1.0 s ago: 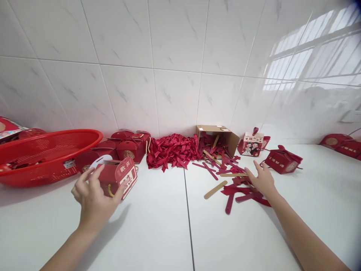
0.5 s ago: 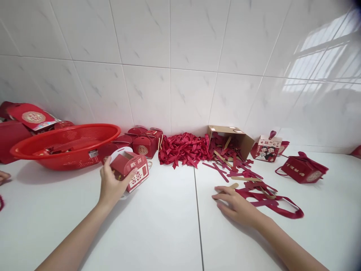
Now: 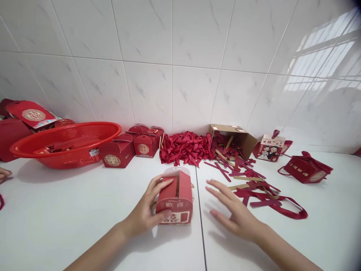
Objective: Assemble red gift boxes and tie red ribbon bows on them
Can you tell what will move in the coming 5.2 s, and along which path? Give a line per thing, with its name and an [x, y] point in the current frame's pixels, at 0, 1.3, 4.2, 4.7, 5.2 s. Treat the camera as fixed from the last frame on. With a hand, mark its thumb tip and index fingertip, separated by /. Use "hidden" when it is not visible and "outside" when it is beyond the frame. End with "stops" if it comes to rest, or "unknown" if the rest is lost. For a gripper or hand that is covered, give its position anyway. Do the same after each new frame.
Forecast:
red satin ribbon: hidden hidden hidden [223, 185] [208, 202]
left hand: [170, 210]/[173, 182] [175, 215]/[178, 193] [176, 210]/[177, 188] [178, 213]/[179, 193] [180, 217]/[180, 192]
right hand: [214, 211]/[206, 189] [200, 174]/[199, 172] unknown

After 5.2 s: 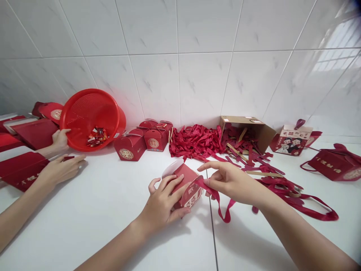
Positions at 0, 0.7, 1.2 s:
red satin ribbon: [217, 197] [212, 203] [208, 206]
right hand: [204, 182]/[198, 176] [201, 186]/[193, 177] [197, 190]/[190, 181]

